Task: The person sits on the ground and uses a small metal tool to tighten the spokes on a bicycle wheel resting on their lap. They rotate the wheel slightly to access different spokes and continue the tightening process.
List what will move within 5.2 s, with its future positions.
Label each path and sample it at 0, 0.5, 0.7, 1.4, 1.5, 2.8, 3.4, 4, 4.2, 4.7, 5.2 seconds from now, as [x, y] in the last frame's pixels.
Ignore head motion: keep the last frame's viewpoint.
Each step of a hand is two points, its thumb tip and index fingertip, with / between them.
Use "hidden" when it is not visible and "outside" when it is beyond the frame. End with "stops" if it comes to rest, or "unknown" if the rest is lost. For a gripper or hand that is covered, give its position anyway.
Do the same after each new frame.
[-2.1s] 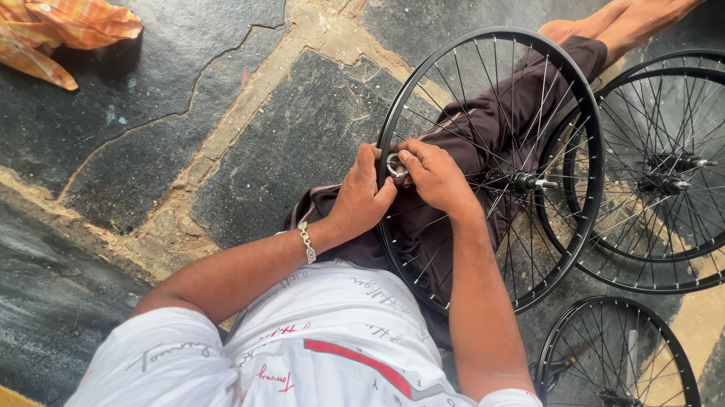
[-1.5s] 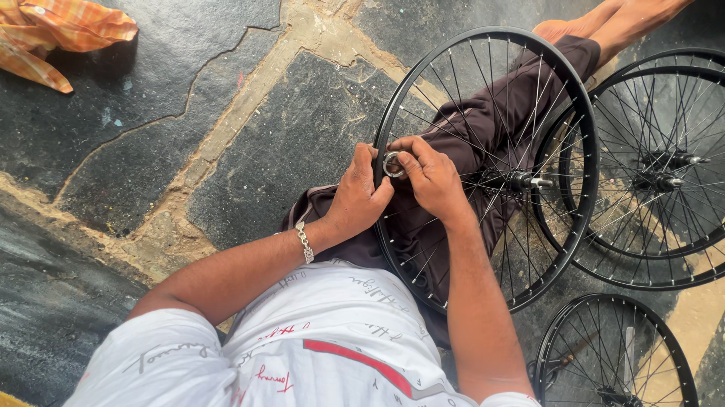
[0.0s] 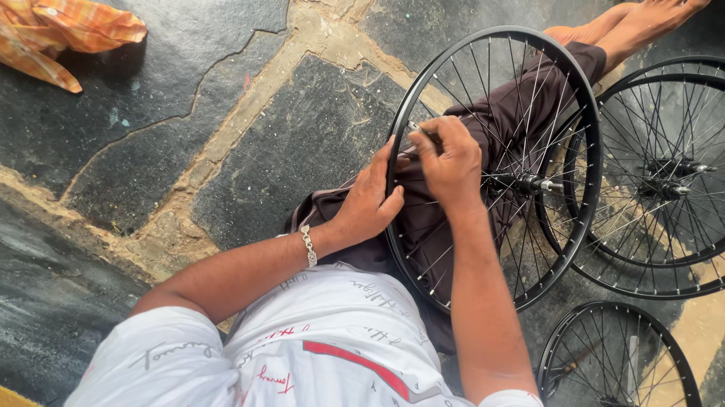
small round metal spoke wrench: [416, 129] [420, 123] [435, 129] [409, 150] [408, 150] [409, 151] stops
left hand: [398, 191]/[393, 135] [397, 189]/[393, 133] [399, 188]/[394, 133] [401, 190]/[396, 137] [401, 189]/[397, 136] [406, 192]/[393, 147] stops
right hand: [413, 133]/[426, 131] [423, 128]/[429, 120] [434, 137]/[443, 131] [416, 142]/[415, 137] [416, 142]/[414, 137] [421, 148]/[418, 138] [419, 149]/[416, 141] [410, 158]/[413, 151] [405, 164]/[414, 160] [404, 170]/[410, 162] [400, 171]/[408, 137]

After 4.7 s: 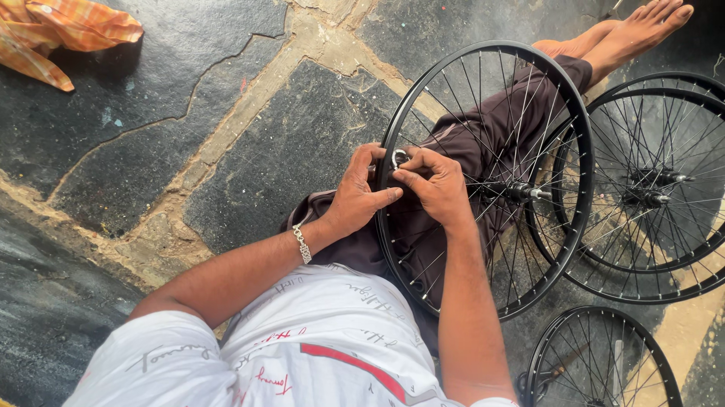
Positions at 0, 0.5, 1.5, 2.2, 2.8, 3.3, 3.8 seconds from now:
small round metal spoke wrench: [401, 159] [400, 161] [414, 150] [399, 167] stops
right hand: [397, 174]/[403, 167] [393, 176]/[402, 142] [416, 155]/[415, 141] [400, 160]/[396, 160] [400, 163]/[398, 166] [397, 164]/[393, 166] [394, 185]/[395, 159]

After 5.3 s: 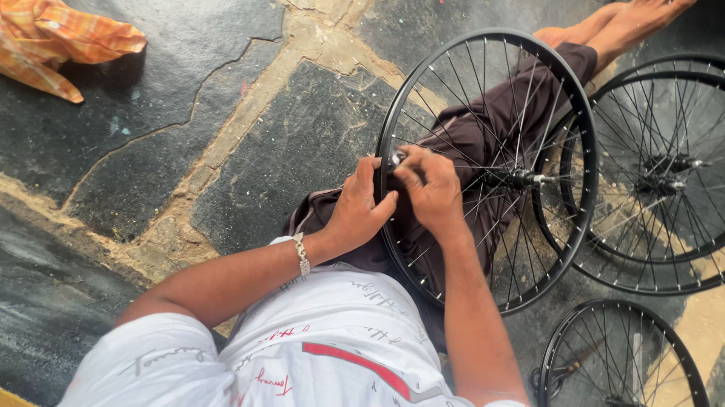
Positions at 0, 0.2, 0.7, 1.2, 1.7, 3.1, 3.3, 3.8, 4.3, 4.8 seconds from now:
small round metal spoke wrench: [399, 158] [439, 160] [411, 148] [396, 158] [395, 167] [394, 169] [395, 169] [397, 158] [412, 151] [410, 168]
left hand: [394, 197]/[383, 161] [401, 218]/[383, 156] [394, 175]/[387, 118] [394, 197]/[378, 162] [393, 197]/[378, 165] [389, 199]/[380, 167] [389, 198]/[378, 162] [389, 188]/[381, 154] [393, 216]/[372, 152] [402, 191]/[403, 120]
right hand: [397, 167]/[407, 164] [449, 158]/[443, 156] [418, 148]/[416, 144] [404, 156]/[400, 152] [401, 158]/[395, 155] [392, 171]/[402, 169] [391, 176]/[404, 171] [393, 167]/[397, 154] [411, 154]/[416, 150] [416, 163]/[413, 161]

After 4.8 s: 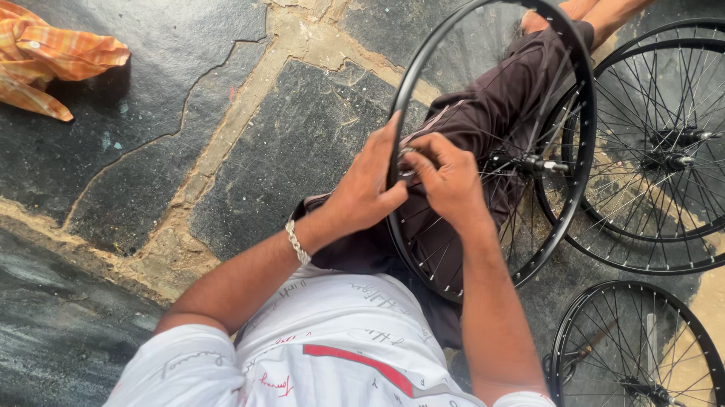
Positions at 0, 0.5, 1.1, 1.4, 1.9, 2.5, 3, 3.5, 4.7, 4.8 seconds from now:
black spoked bicycle wheel: [492, 149] [497, 177] [497, 170] [495, 170] [494, 171] [502, 165] [495, 170] stops
small round metal spoke wrench: [406, 159] [418, 158] [395, 163] [394, 163] [394, 163] [418, 123] [406, 120] [399, 141] [394, 147] [394, 147]
left hand: [399, 184]/[394, 111] [408, 181]/[422, 100] [387, 184]/[380, 110] [386, 183]/[382, 112] [390, 183]/[383, 113] [404, 204]/[392, 135] [387, 199]/[381, 131] [387, 194]/[386, 133] [401, 193]/[375, 122] [400, 191]/[373, 120]
right hand: [411, 154]/[408, 152] [425, 147]/[419, 150] [398, 154]/[394, 149] [395, 154]/[393, 149] [395, 176]/[397, 151] [412, 130]/[424, 124] [409, 122]/[415, 121] [402, 144]/[405, 136] [405, 140]/[400, 134] [405, 140]/[400, 131]

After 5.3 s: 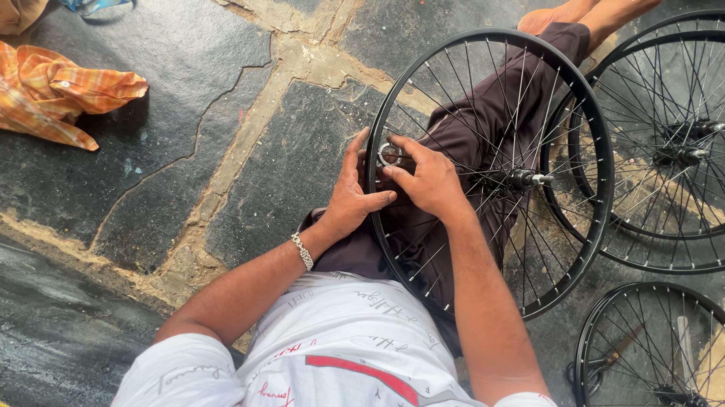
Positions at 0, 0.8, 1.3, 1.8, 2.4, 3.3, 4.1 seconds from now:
right hand: [388, 171]/[393, 138] [386, 165]/[390, 141] [386, 166]/[390, 139] [387, 164]/[392, 139] [384, 165]/[393, 146] [388, 165]/[400, 171] [383, 174]/[391, 164]

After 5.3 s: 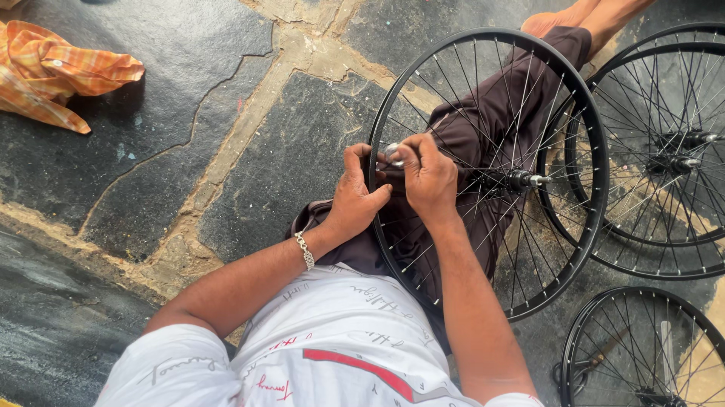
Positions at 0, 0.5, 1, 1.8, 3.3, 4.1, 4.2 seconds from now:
small round metal spoke wrench: [394, 154] [385, 170] stops
left hand: [389, 187]/[370, 152] [386, 185]/[368, 164] [388, 186]/[370, 163] [391, 184]/[370, 163] [390, 187]/[369, 164] [379, 161]/[370, 162] [380, 161]/[370, 164]
right hand: [400, 144]/[404, 147] [382, 155]/[387, 158] [387, 154]/[391, 161] [390, 152]/[391, 158] [386, 172]/[394, 163] [383, 171]/[391, 171] [382, 173]/[391, 174]

